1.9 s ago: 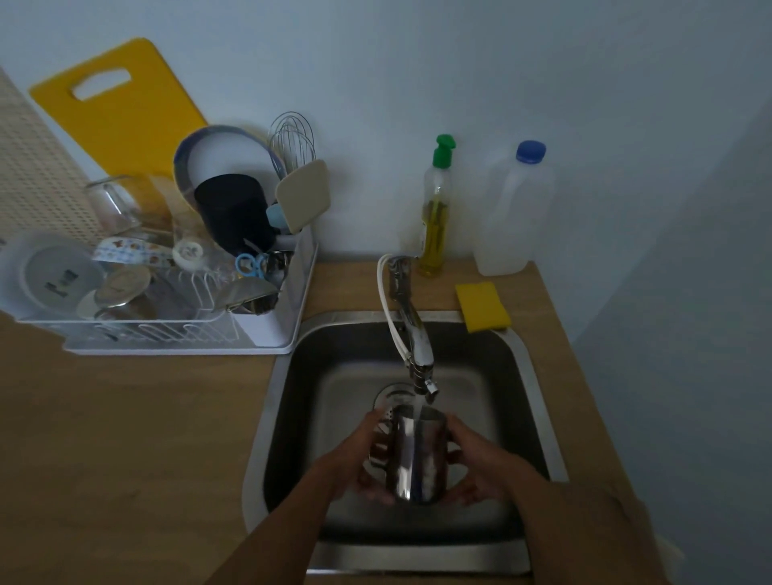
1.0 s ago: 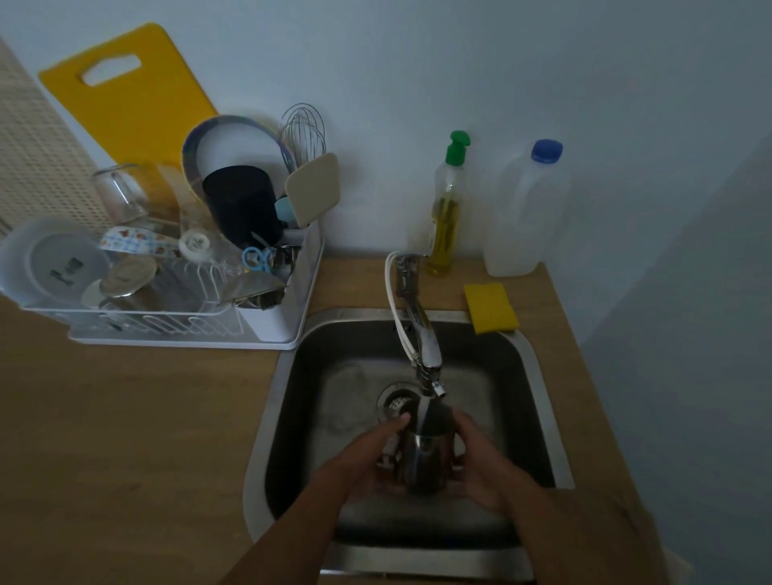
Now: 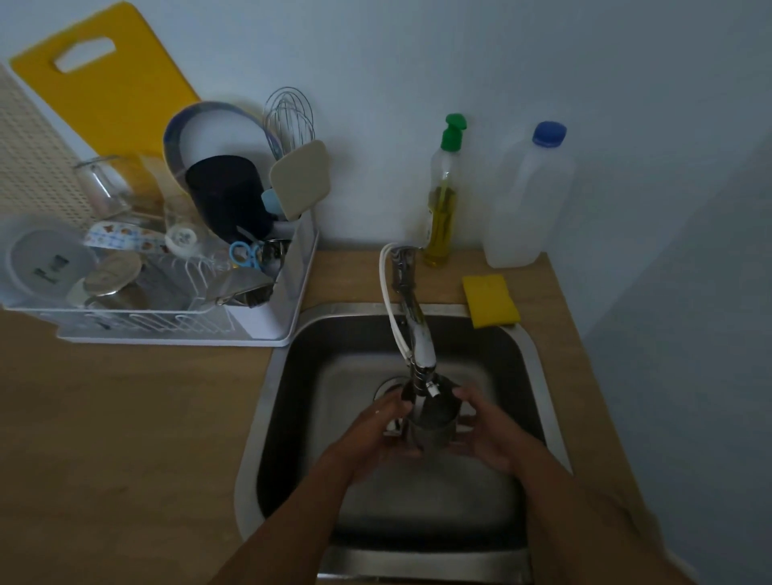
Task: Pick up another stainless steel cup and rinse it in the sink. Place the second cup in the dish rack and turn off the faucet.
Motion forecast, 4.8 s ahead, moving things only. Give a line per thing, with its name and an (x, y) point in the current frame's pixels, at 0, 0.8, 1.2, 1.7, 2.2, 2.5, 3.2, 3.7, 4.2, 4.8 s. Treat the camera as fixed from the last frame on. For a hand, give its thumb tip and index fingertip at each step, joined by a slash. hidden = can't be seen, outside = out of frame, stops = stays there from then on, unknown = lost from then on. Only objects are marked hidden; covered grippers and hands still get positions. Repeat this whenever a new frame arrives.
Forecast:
stainless steel cup: (431, 414) (400, 432) (405, 407) (413, 411) (410, 420) (408, 453) (357, 466) (311, 431) (224, 369) (129, 240)
left hand: (413, 407)/(421, 395) (382, 423)/(393, 410) (386, 405)/(397, 389) (395, 411)/(404, 393) (391, 393)/(398, 405) (386, 426)/(387, 447) (337, 433)/(347, 448) (303, 422)/(318, 435) (160, 399)/(219, 369) (132, 284)/(117, 219)
right hand: (448, 395)/(439, 399) (422, 419)/(411, 412) (425, 388)/(414, 396) (434, 397)/(422, 397) (438, 395)/(423, 405) (433, 425)/(424, 456) (389, 429)/(387, 492) (295, 470)/(319, 371) (202, 333)/(222, 314) (97, 273)/(100, 196)

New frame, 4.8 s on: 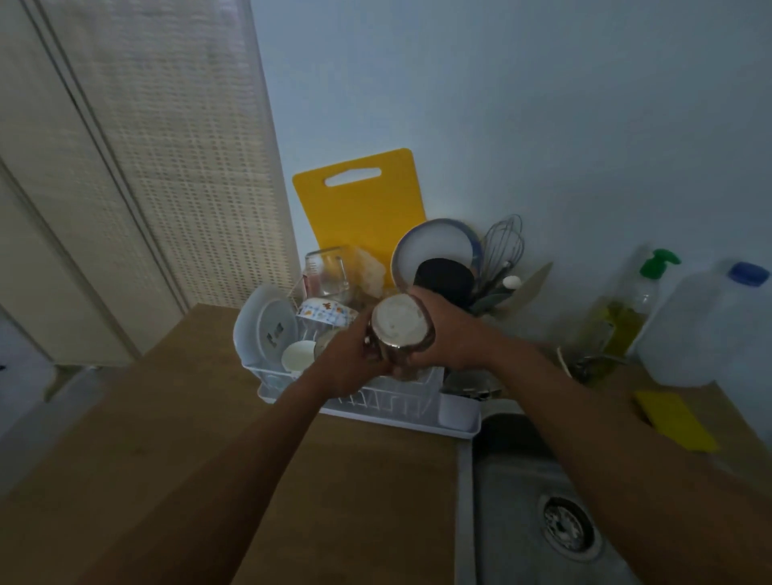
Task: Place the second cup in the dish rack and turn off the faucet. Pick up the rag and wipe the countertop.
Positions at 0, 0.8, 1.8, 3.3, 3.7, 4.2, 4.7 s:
stainless steel cup: (402, 328) (405, 365) (401, 373) stops
left hand: (398, 366)/(386, 308) (399, 390)/(396, 354) (665, 420)/(639, 421) outside outside outside outside
right hand: (400, 358)/(399, 292) (408, 392)/(414, 330) (742, 396)/outside outside outside outside outside

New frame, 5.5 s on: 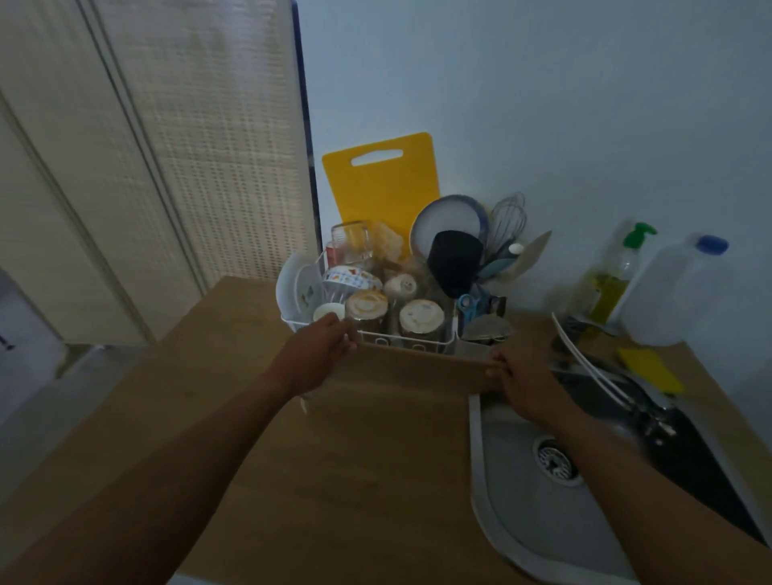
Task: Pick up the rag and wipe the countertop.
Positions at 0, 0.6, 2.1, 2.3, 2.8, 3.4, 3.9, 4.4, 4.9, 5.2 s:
brown rag with white tags: (413, 372) (400, 420) (397, 476) (390, 485) (404, 464) (400, 516) (415, 434) (387, 522) (341, 516) (365, 439)
left hand: (349, 342)/(352, 344) (348, 381)/(354, 376) (287, 519)/(293, 527) (307, 452)/(313, 450) (306, 424)/(304, 397) (307, 425)/(305, 397) (306, 429)/(305, 396) (280, 473)/(282, 435) (254, 453)/(259, 416) (252, 422)/(258, 389)
right hand: (495, 370)/(494, 371) (449, 401)/(449, 395) outside (427, 466)/(435, 480) (361, 431)/(393, 405) (330, 516)/(366, 477) (376, 405)/(404, 379) (313, 539)/(357, 500) (257, 503)/(296, 468) (286, 415)/(322, 381)

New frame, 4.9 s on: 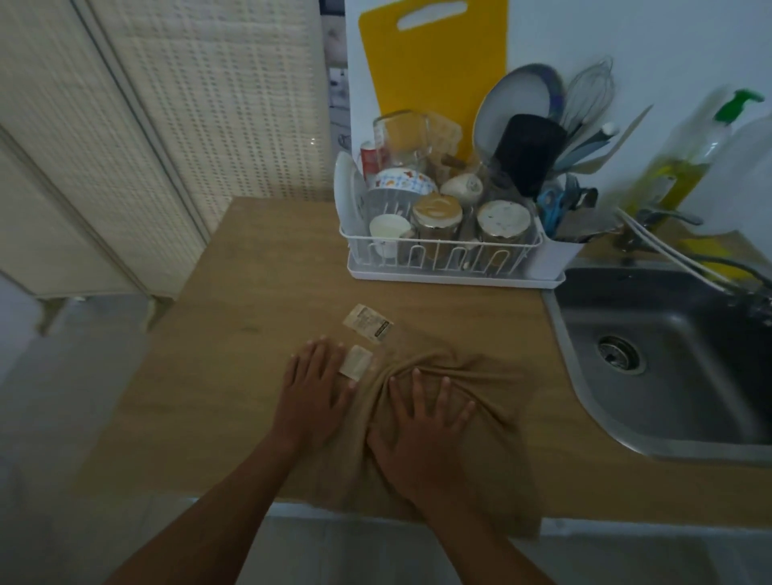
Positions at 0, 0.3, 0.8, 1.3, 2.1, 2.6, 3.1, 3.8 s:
brown rag with white tags: (428, 428) (440, 351) (375, 367) (316, 413) (319, 243) (279, 226) (254, 234) (235, 337)
left hand: (349, 380)/(337, 344) (343, 349)/(333, 315) (305, 354)/(305, 325) (260, 333)/(259, 312) (260, 283)/(258, 257) (261, 289)/(258, 260) (248, 288)/(247, 284) (164, 391)/(169, 362)
right hand: (367, 428)/(391, 390) (375, 338)/(402, 299) (314, 382)/(344, 346) (243, 427)/(269, 380) (289, 240)/(321, 218) (229, 228)/(245, 201) (206, 241)/(227, 216) (174, 371)/(205, 326)

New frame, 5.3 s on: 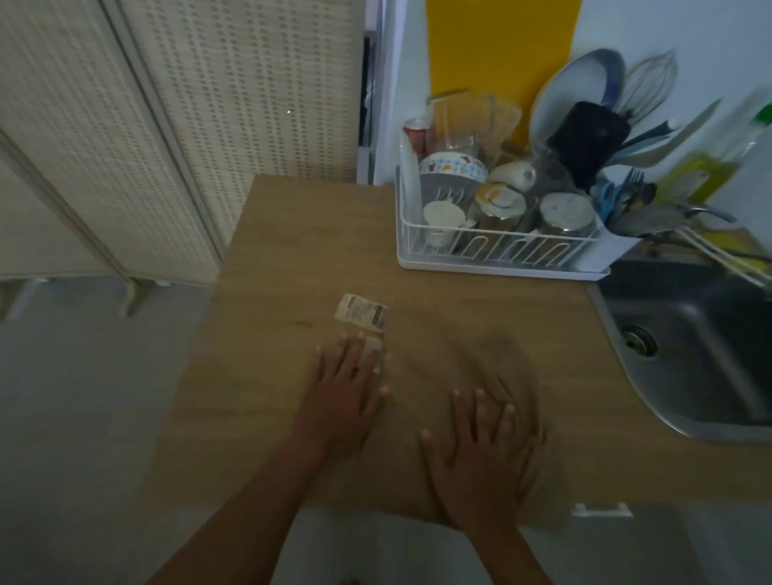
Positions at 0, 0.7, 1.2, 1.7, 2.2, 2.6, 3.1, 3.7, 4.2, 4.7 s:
brown rag with white tags: (458, 410) (492, 350) (553, 409) (563, 341) (569, 389) (565, 412) (591, 417) (544, 350) (540, 357) (581, 348)
left hand: (387, 383)/(375, 343) (426, 393)/(410, 348) (482, 390)/(454, 348) (513, 390)/(485, 345) (528, 460)/(503, 414) (521, 509)/(491, 444) (526, 457)/(499, 449) (470, 302)/(462, 300) (470, 318)/(456, 313) (556, 304)/(540, 308)
right hand: (423, 437)/(452, 399) (471, 351)/(493, 321) (526, 385)/(544, 356) (524, 324)/(538, 292) (531, 419)/(534, 378) (626, 511)/(624, 469) (715, 487)/(682, 464) (608, 314)/(605, 317) (594, 320)/(599, 323) (614, 308)/(621, 321)

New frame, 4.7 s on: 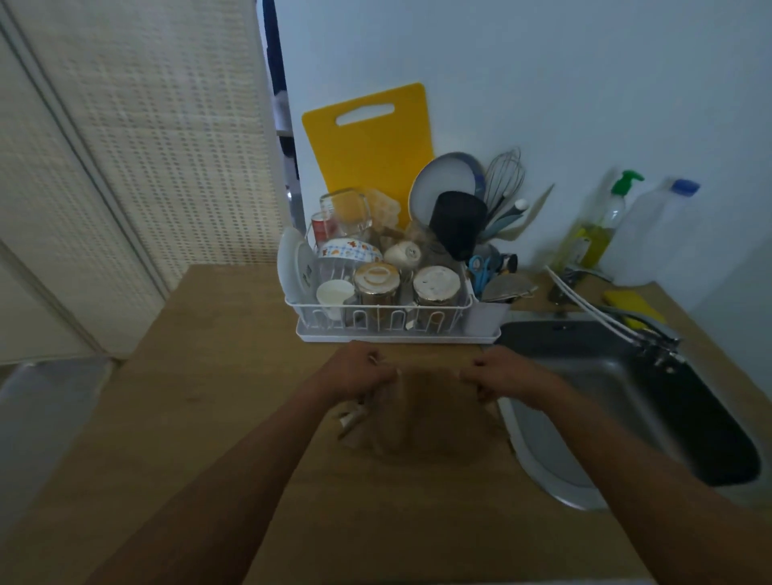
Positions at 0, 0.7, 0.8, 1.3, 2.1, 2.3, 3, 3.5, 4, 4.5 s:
brown rag with white tags: (425, 413) (406, 434) (406, 433) (411, 405) (408, 425) (409, 426) (454, 431) (601, 421) outside outside
left hand: (397, 372)/(384, 375) (414, 370)/(419, 379) (407, 371)/(409, 379) (397, 356)/(397, 370) (379, 431)/(356, 437) (381, 449)/(364, 449) (421, 411)/(424, 416) (564, 396)/(563, 403) outside/(758, 434) outside
right hand: (458, 372)/(465, 385) (444, 343)/(418, 368) (466, 365)/(448, 398) (445, 398)/(433, 407) (448, 428)/(451, 450) (430, 450)/(444, 463) (479, 435)/(473, 429) (633, 427)/(620, 417) outside outside

